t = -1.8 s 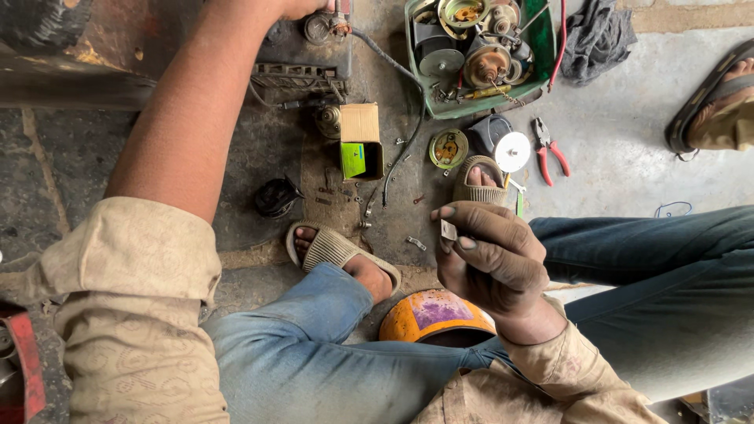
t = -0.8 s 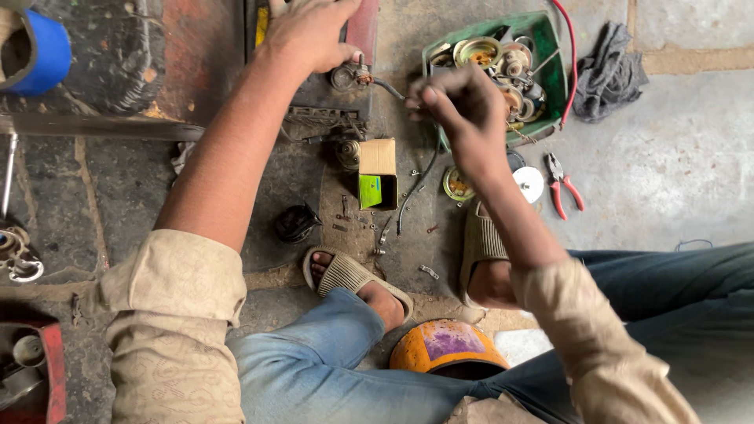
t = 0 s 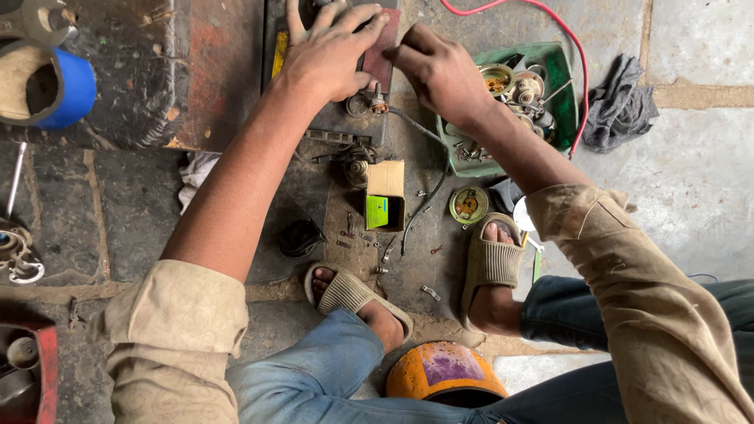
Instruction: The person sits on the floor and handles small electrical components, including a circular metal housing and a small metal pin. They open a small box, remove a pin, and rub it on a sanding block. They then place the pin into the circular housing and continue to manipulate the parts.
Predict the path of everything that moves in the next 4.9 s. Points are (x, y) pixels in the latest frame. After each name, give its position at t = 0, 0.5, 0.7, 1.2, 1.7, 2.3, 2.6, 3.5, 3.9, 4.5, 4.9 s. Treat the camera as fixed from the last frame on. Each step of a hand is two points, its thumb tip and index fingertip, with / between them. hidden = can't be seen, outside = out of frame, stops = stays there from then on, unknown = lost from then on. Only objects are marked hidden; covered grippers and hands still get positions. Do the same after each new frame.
small flat metal contact pin: hidden hidden hidden hidden hidden hidden hidden hidden (438, 81) (435, 80) (393, 50)
right hand: (412, 72)/(390, 54) (420, 75)/(388, 59) (426, 79)/(385, 58) (428, 76)/(386, 54) (422, 80)/(385, 55) (425, 76)/(384, 47) (423, 78)/(390, 50) (441, 81)/(444, 74) (441, 93)/(450, 73) (450, 70)/(449, 51) (396, 52)/(397, 49)

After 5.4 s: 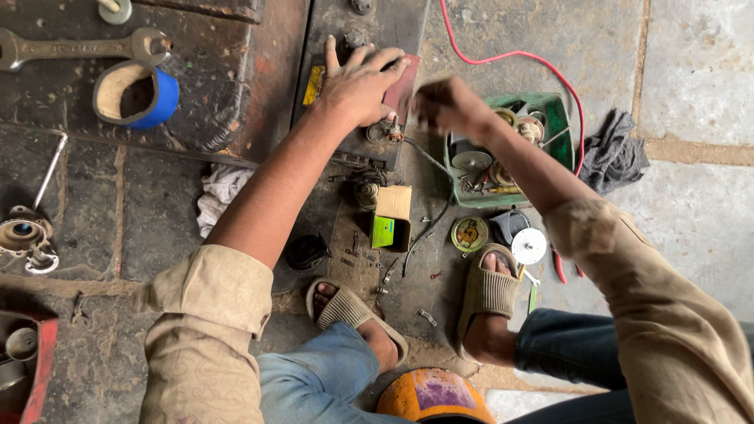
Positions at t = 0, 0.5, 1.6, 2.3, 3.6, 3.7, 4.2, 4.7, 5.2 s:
small flat metal contact pin: (407, 97) (406, 103) hidden (417, 86) (424, 113) (425, 116) (429, 110) (410, 87) (414, 85)
right hand: (412, 98)/(410, 110) (416, 91)/(414, 105) (416, 73)/(417, 88) (415, 76)/(426, 94) (431, 112)/(444, 109) (438, 122)/(453, 128) (432, 110)/(447, 109) (413, 88)/(420, 90) (416, 89)/(422, 93)

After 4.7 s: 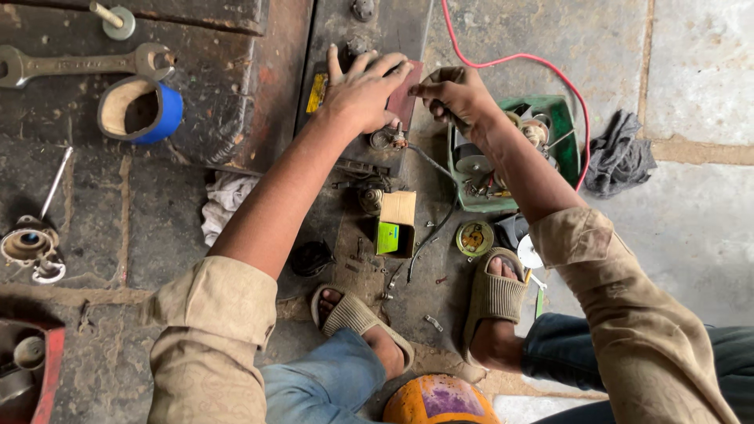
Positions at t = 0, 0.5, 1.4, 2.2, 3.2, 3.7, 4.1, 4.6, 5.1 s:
small flat metal contact pin: (412, 91) (417, 89) hidden (417, 131) (445, 148) (449, 163) (423, 89) hidden hidden
right hand: (415, 92)/(422, 94) (418, 93)/(425, 97) (425, 89)/(422, 91) (421, 140)/(443, 147) (447, 152)/(466, 160) (448, 163)/(471, 169) (428, 95)/(431, 88) (434, 89)/(427, 85) (432, 76)/(436, 55)

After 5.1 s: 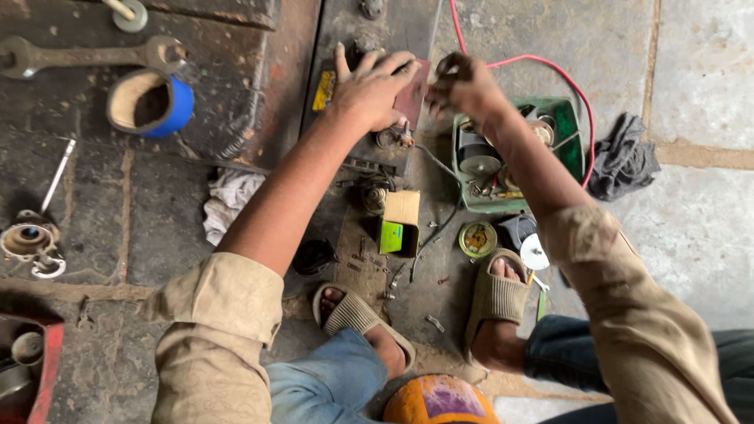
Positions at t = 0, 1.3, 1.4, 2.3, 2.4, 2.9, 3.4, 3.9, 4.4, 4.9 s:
small flat metal contact pin: hidden hidden hidden (436, 151) (441, 173) hidden hidden hidden hidden hidden
left hand: (401, 126)/(414, 63) (399, 125)/(414, 64) (398, 126)/(413, 64) (398, 124)/(414, 64) (396, 121)/(414, 63) (412, 84)/(419, 37) (431, 278)/(439, 271) (410, 268)/(392, 263) (395, 268)/(383, 258) (415, 275)/(402, 268)
right hand: (438, 75)/(442, 54) (433, 97)/(432, 95) (435, 99)/(432, 98) (447, 161)/(461, 162) (446, 178)/(459, 185) (499, 166)/(511, 163) (474, 229)/(473, 223) (423, 295)/(426, 289) (419, 289)/(424, 288) (442, 262)/(448, 261)

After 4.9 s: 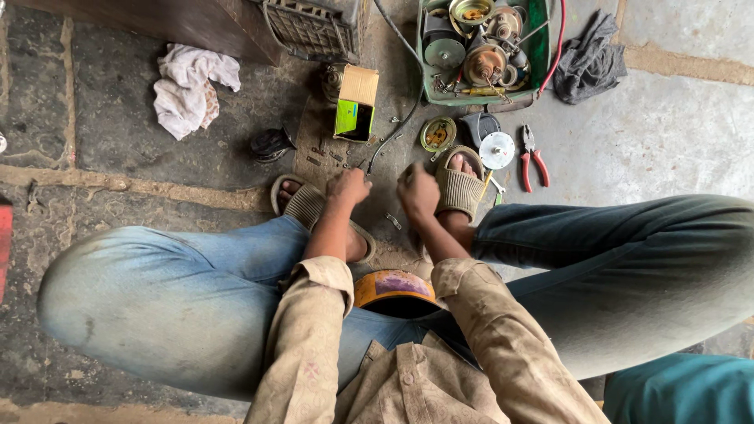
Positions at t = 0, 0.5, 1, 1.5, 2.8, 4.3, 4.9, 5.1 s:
circular metal housing: (438, 134) (437, 137) (405, 153) (384, 156) (379, 160) (385, 155) (406, 146) (403, 126)
thin green strip: (497, 206) (497, 206) (497, 206) hidden (564, 85) (147, 213) stops
left hand: (376, 182)/(365, 176) (404, 190)/(388, 209) (402, 139)/(403, 134) (384, 145)/(385, 141) (384, 150)/(383, 145) (393, 152)/(381, 140) (408, 138)/(401, 123) (409, 122)/(406, 110)
right hand: (402, 165)/(409, 167) (444, 131)/(454, 136) (406, 152)/(402, 148) (714, 305)/(673, 286) (593, 76)/(584, 61) (384, 204)/(387, 191) (419, 117)/(419, 110) (425, 108)/(426, 103)

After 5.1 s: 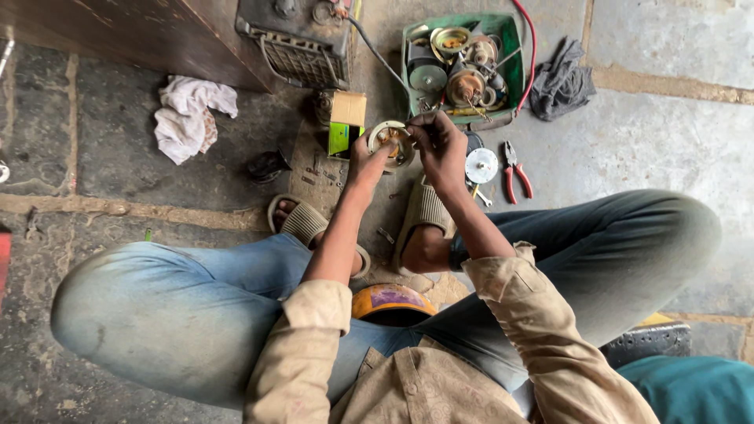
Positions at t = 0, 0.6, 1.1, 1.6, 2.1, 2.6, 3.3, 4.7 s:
circular metal housing: (391, 145) (351, 195) (362, 194) (352, 205) (348, 205) (344, 204) (351, 204) (329, 181)
left hand: (397, 141)/(394, 130) (349, 188)/(347, 162) (354, 185)/(355, 164) (345, 191)/(345, 178) (342, 190)/(346, 178) (334, 187)/(340, 173) (341, 186)/(346, 174) (321, 173)/(316, 149)
right hand: (412, 128)/(412, 124) (387, 206)/(373, 187) (384, 212)/(374, 191) (380, 219)/(359, 200) (406, 172)/(398, 161) (393, 195)/(392, 189) (392, 191)/(390, 183) (341, 153)/(334, 141)

